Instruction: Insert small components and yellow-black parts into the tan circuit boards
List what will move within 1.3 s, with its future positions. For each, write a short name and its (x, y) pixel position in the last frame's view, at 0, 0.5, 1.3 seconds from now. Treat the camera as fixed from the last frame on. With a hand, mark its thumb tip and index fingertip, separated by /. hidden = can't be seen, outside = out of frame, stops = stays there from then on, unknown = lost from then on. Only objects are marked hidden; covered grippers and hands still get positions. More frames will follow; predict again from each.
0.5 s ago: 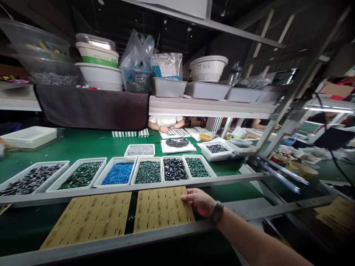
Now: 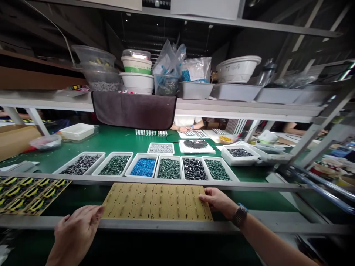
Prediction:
tan circuit board: (180, 202) (189, 202) (189, 202)
tan circuit board: (129, 201) (139, 201) (139, 201)
left hand: (99, 210)/(100, 209) (104, 219)/(102, 207) (136, 198)/(141, 185)
right hand: (197, 197)/(200, 199) (168, 194)/(159, 186) (178, 187)/(171, 179)

